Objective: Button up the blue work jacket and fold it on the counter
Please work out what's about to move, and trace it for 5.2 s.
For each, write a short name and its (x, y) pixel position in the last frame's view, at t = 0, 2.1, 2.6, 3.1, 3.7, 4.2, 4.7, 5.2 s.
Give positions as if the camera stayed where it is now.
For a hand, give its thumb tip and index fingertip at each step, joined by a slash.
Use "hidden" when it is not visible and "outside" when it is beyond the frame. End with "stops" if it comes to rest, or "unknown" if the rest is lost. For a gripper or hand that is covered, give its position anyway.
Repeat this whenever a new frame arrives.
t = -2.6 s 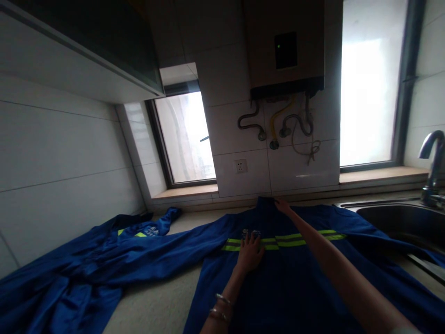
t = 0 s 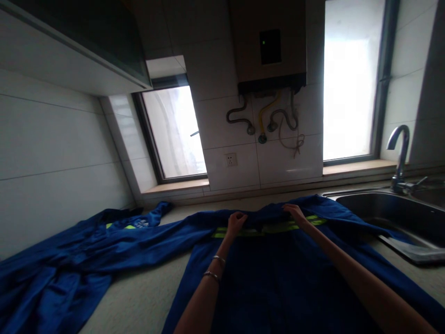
right hand: (284, 208)/(281, 209) (271, 222)/(263, 208) (262, 230)/(254, 222) (259, 229)/(258, 229) (278, 206)/(282, 207) (286, 205)/(285, 207) (290, 197)/(289, 197) (288, 199)/(287, 199)

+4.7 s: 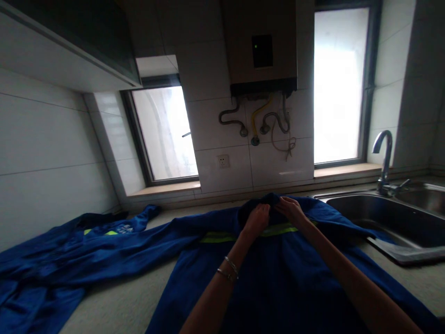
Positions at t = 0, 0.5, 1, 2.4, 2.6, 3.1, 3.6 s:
left hand: (266, 214)/(270, 211) (271, 205)/(270, 209) (263, 198)/(262, 203) (261, 198)/(263, 202) (259, 199)/(259, 201) (256, 196)/(257, 202) (274, 211)/(274, 215)
right hand: (281, 199)/(280, 199) (279, 201)/(278, 201) (277, 222)/(274, 221) (273, 203)/(274, 209) (272, 204)/(275, 210) (275, 210)/(277, 216) (279, 202)/(277, 201)

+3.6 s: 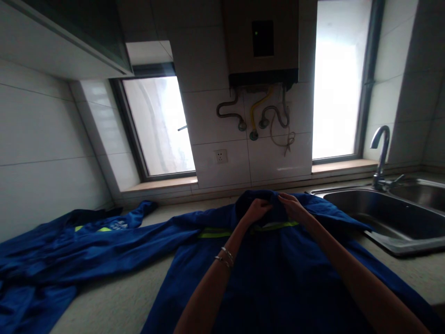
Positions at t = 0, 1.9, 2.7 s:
blue work jacket with yellow stripes: (261, 269) (254, 248) (252, 249)
left hand: (273, 206)/(273, 210) (248, 205)/(243, 199) (249, 208)/(244, 202)
right hand: (278, 197)/(276, 196) (252, 200)/(257, 196) (246, 201)/(246, 199)

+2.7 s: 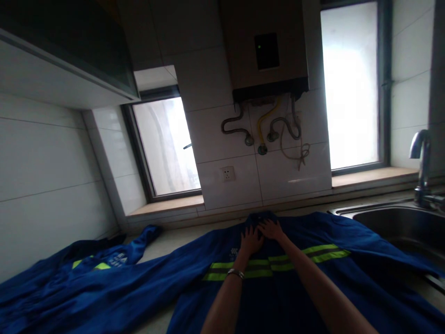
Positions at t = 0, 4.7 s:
blue work jacket with yellow stripes: (273, 295) outside
left hand: (264, 237)/(257, 227) (232, 274)/(228, 264)
right hand: (260, 227)/(259, 223) outside

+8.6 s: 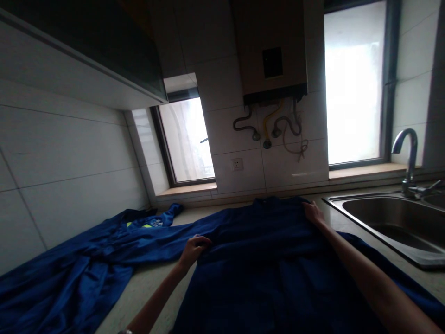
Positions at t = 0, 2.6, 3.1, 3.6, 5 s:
blue work jacket with yellow stripes: (274, 271) (276, 278) (276, 284) (276, 282) (279, 287)
right hand: (304, 207)/(302, 204) (293, 245)/(288, 232) (294, 243)/(289, 232) (304, 222)/(302, 227) (330, 214)/(331, 209)

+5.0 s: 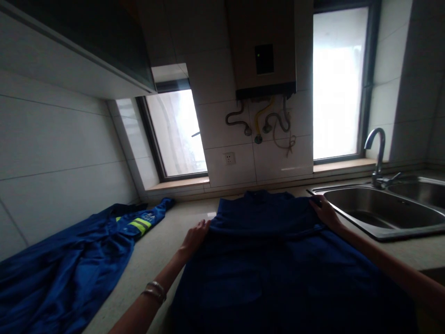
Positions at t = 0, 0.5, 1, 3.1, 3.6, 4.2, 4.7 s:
blue work jacket with yellow stripes: (267, 263) (263, 262) (265, 251) hidden (266, 251) (266, 250) (264, 255)
left hand: (203, 229)/(209, 226) (214, 217)/(209, 221) (216, 210)/(216, 211) unknown
right hand: (311, 201)/(312, 198) (311, 217)/(311, 212) (312, 216)/(312, 212) unknown

